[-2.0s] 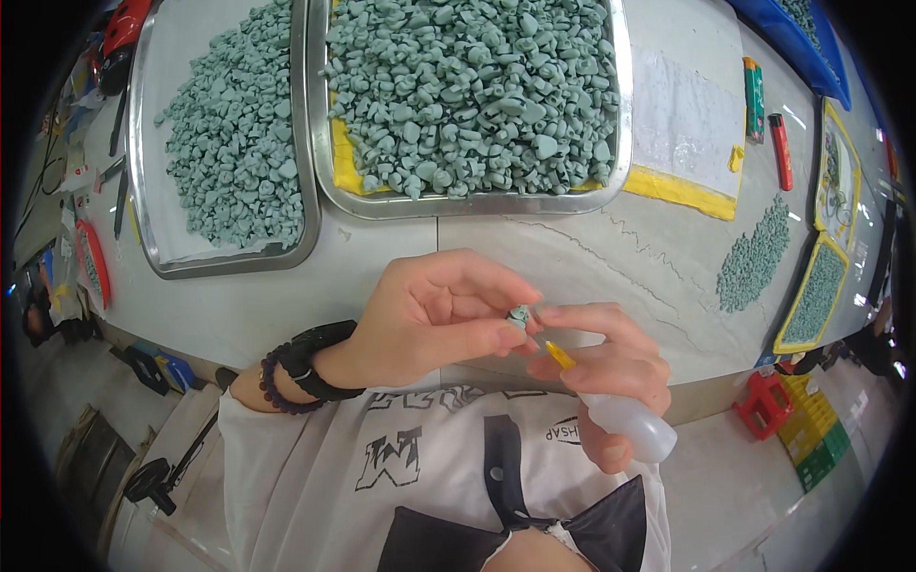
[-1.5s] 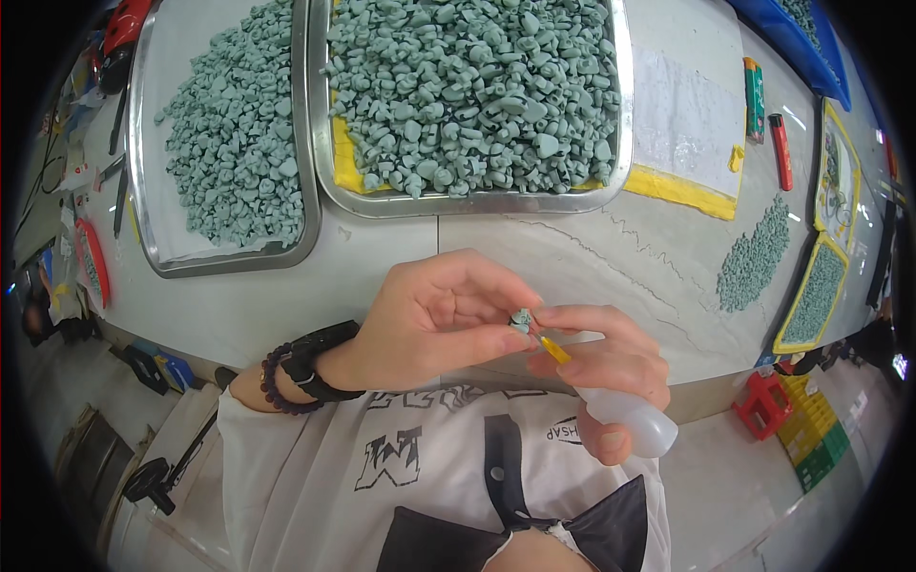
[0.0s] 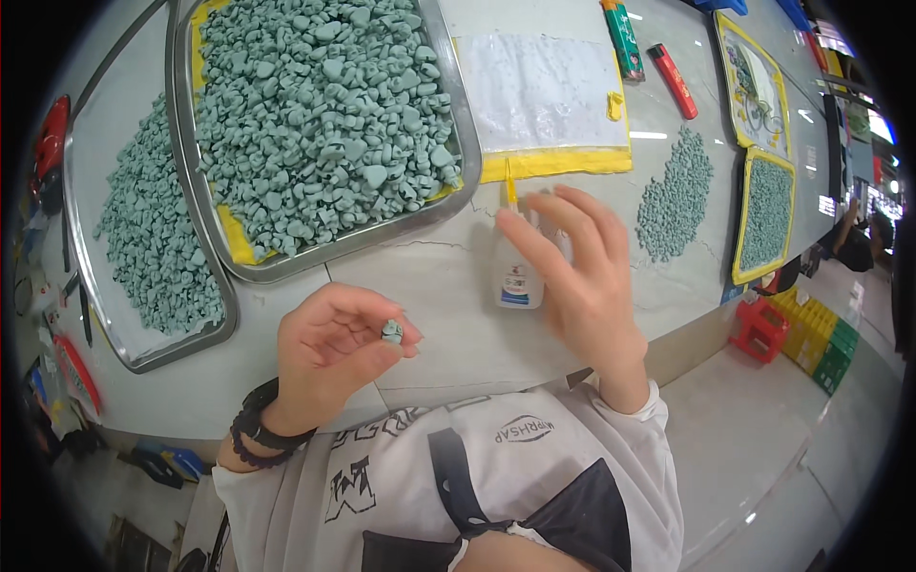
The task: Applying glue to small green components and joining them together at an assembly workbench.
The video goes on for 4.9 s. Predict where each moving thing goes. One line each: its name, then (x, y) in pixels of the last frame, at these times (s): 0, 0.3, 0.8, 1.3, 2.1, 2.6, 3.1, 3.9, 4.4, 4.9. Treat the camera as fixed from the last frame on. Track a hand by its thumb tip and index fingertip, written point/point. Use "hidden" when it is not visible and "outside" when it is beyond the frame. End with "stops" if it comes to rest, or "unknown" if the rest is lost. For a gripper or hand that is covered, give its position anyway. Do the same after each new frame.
green component: (391, 332) (400, 333) (399, 334) (415, 372) (426, 376) (413, 372) (413, 368) (415, 363) (396, 346) (406, 360)
tiny green piece: hidden hidden hidden (444, 370) (439, 375) (429, 369) (428, 366) (426, 359) hidden hidden
left hand: (394, 350)/(386, 308) (397, 355)/(399, 313) (400, 359)/(400, 313) (420, 403)/(399, 360) (426, 396)/(413, 373) (410, 389)/(400, 366) (408, 383)/(397, 363) (403, 374)/(409, 354) (379, 358)/(392, 328) (390, 373)/(403, 341)
right hand: (550, 252)/(526, 221) (689, 189)/(694, 176) (660, 181)/(666, 173) (439, 375)/(441, 357) (433, 382)/(437, 364) (435, 376)/(429, 362) (433, 375)/(422, 362) (438, 370)/(426, 357) (444, 358)/(440, 331) (458, 351)/(447, 329)

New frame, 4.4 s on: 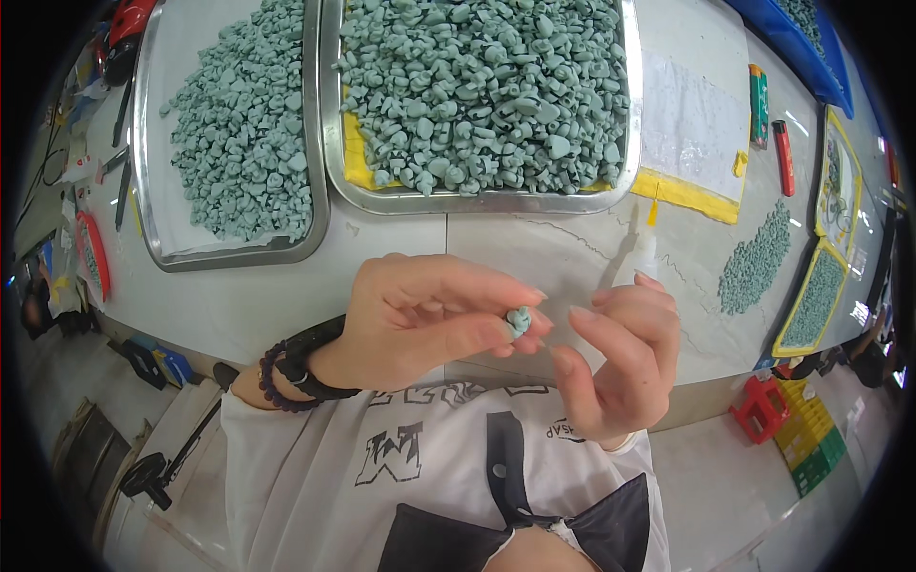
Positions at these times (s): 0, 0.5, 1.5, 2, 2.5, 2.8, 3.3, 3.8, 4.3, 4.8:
glue bottle with yellow nozzle: (640, 262) (640, 262) (703, 362) (710, 465) (634, 423) (631, 408) (619, 402) (619, 400) (620, 401) (630, 316)
green component: hidden hidden hidden hidden (518, 298) (524, 302) (520, 304) (521, 306) (519, 307) (493, 304)
left hand: (497, 329)/(518, 302) (500, 347)/(534, 319) (389, 157)/(408, 126) (528, 310)/(559, 308) (491, 312)/(515, 291) (497, 322)/(514, 295) (503, 327)/(526, 281) (507, 331)/(529, 287) (503, 327)/(525, 285) (480, 322)/(499, 285)
right hand: (546, 346)/(572, 319) (561, 342)/(579, 319) (645, 340)/(714, 287) (708, 467)/(715, 398) (637, 492)/(594, 370) (641, 473)/(580, 356) (619, 454)/(567, 349) (612, 450)/(562, 351) (619, 444)/(571, 349) (620, 304)/(632, 265)

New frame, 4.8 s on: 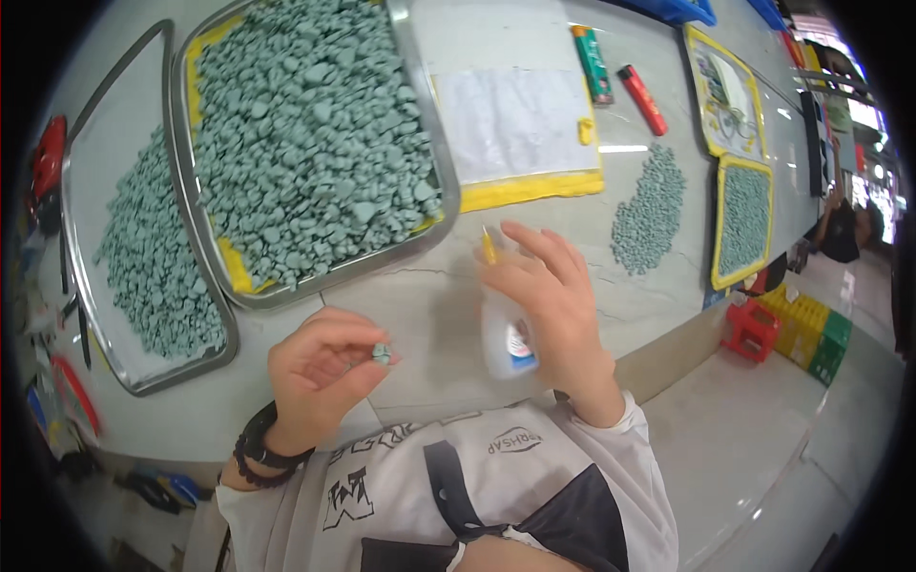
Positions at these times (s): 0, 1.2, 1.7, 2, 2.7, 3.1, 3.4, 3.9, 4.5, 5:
glue bottle with yellow nozzle: (505, 326) (500, 282) stops
green component: (381, 353) (434, 392) (420, 368) (421, 372) (417, 374) (416, 373) (413, 366) (391, 354) (405, 408) (332, 419)
tiny green piece: hidden hidden (434, 379) (428, 373) (426, 371) (426, 371) (419, 365) hidden hidden hidden
left hand: (378, 371)/(378, 337) (424, 405)/(439, 364) (410, 388)/(420, 350) (407, 381)/(420, 359) (400, 380)/(409, 369) (403, 382)/(409, 365) (397, 377)/(405, 364) (380, 362)/(390, 337) (399, 406)/(393, 392) (340, 412)/(314, 393)
right hand: (496, 317)/(492, 279) (451, 356)/(439, 354) (436, 387)/(442, 370) (429, 377)/(441, 364) (439, 376)/(429, 365) (436, 374)/(430, 362) (435, 365)/(426, 356) outside outside (645, 435)/(647, 432)

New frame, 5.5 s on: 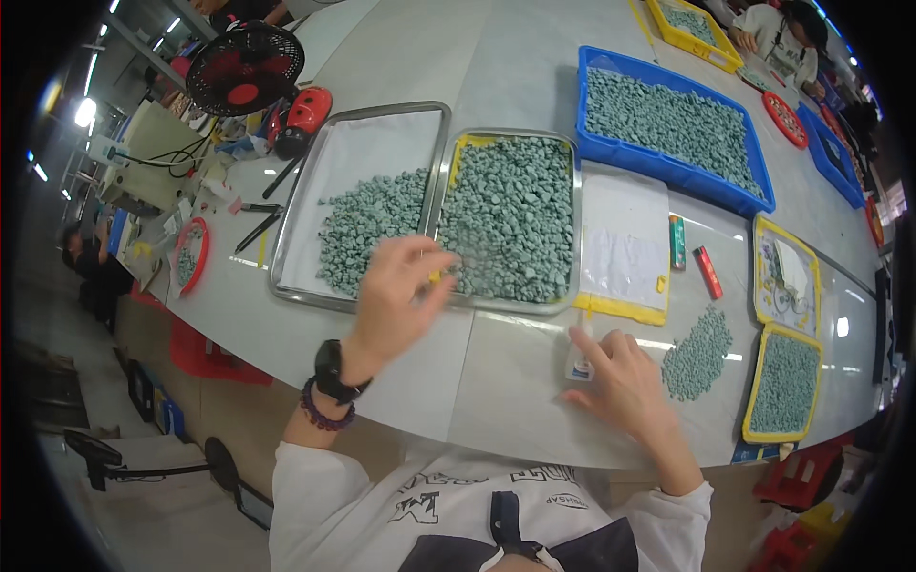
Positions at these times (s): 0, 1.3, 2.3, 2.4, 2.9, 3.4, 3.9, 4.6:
glue bottle with yellow nozzle: (580, 356) (574, 375) (582, 359) (580, 350) (589, 340) (615, 328) (616, 315) (677, 320)
green component: hidden (543, 366) hidden hidden hidden hidden hidden (588, 305)
left hand: (441, 273)/(446, 251) (531, 376)/(535, 358) (523, 372)/(537, 363) (519, 372)/(534, 365) (516, 366)/(530, 362) (519, 358)/(535, 352) (526, 354)/(547, 347) (570, 316)/(587, 289)
right hand: (577, 394)/(581, 335) (538, 388)/(569, 357) (555, 362)/(562, 339) (558, 355)/(565, 325) (583, 344)/(583, 313) (618, 331)/(608, 308) (618, 323)/(612, 295) (619, 347)/(624, 328)

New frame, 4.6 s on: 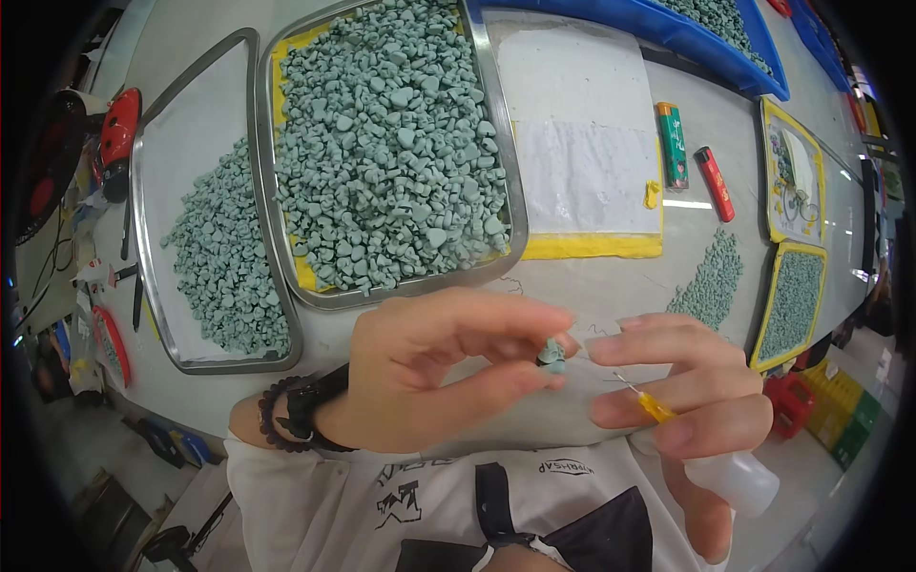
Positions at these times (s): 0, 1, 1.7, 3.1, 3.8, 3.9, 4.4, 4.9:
glue bottle with yellow nozzle: (720, 469) (668, 442) (667, 468) (570, 313) stops
green component: (551, 356) (538, 379) (525, 363) (535, 359) (535, 359) (535, 361) (535, 382) (531, 359)
tiny green piece: hidden hidden hidden (565, 376) (554, 378) (552, 379) (543, 381) (541, 356)
left hand: (522, 376)/(546, 330) (512, 395)/(534, 353) (500, 381)/(524, 339) (512, 372)/(539, 337) (512, 376)/(547, 341) (512, 375)/(547, 343) (505, 381)/(538, 366) (510, 369)/(536, 345)
right hand: (613, 453)/(623, 439) (664, 523)/(595, 419) (596, 517)/(584, 405) (599, 377)/(598, 363) (581, 386)/(577, 363) (583, 392)/(572, 360) (565, 376)/(566, 365) (560, 358)/(561, 343)

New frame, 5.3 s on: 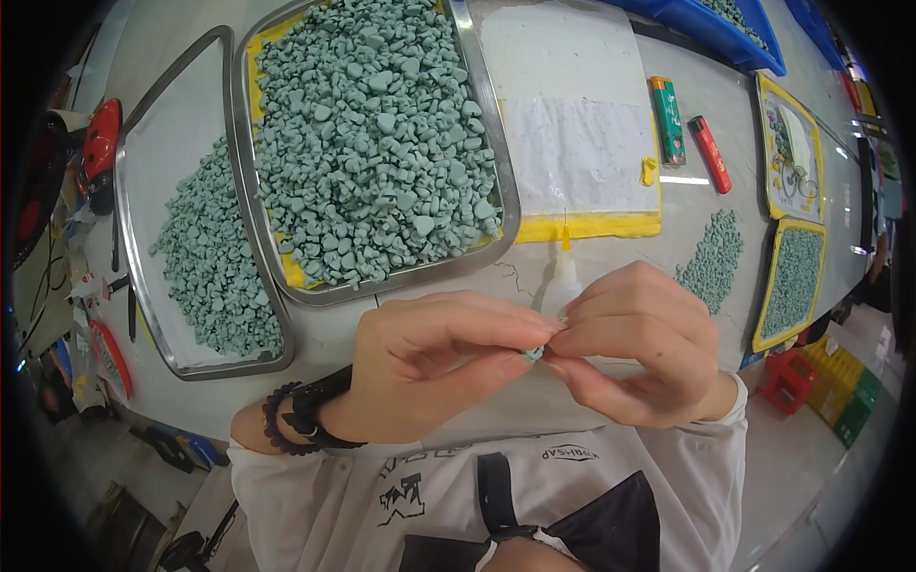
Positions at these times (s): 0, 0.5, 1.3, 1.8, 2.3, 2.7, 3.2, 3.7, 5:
green component: (534, 355) (488, 343) (378, 326) (365, 326) (349, 328) (345, 326) (344, 323) (344, 323) (291, 310)
pile of tiny green pieces: (711, 263) (711, 263) (708, 259) (705, 230) (706, 219) (700, 241) stops
red lighter: (711, 154) (711, 154) (711, 154) (711, 154) (711, 154) (708, 152) (700, 124) stops
left hand: (505, 365)/(533, 338) (467, 355)/(484, 342) (367, 337)/(362, 310) (355, 335)/(351, 307) (341, 337)/(334, 311) (331, 337)/(329, 306) (327, 324)/(332, 298) (330, 329)/(336, 302) (277, 322)/(277, 279)
right hand: (559, 347)/(564, 335) (551, 380)/(559, 351) (664, 277)/(755, 233) (671, 238)/(755, 195) (670, 224)/(755, 187) (711, 178)/(727, 162) (704, 137)/(713, 126) (735, 206)/(741, 202) (809, 153)/(820, 132)

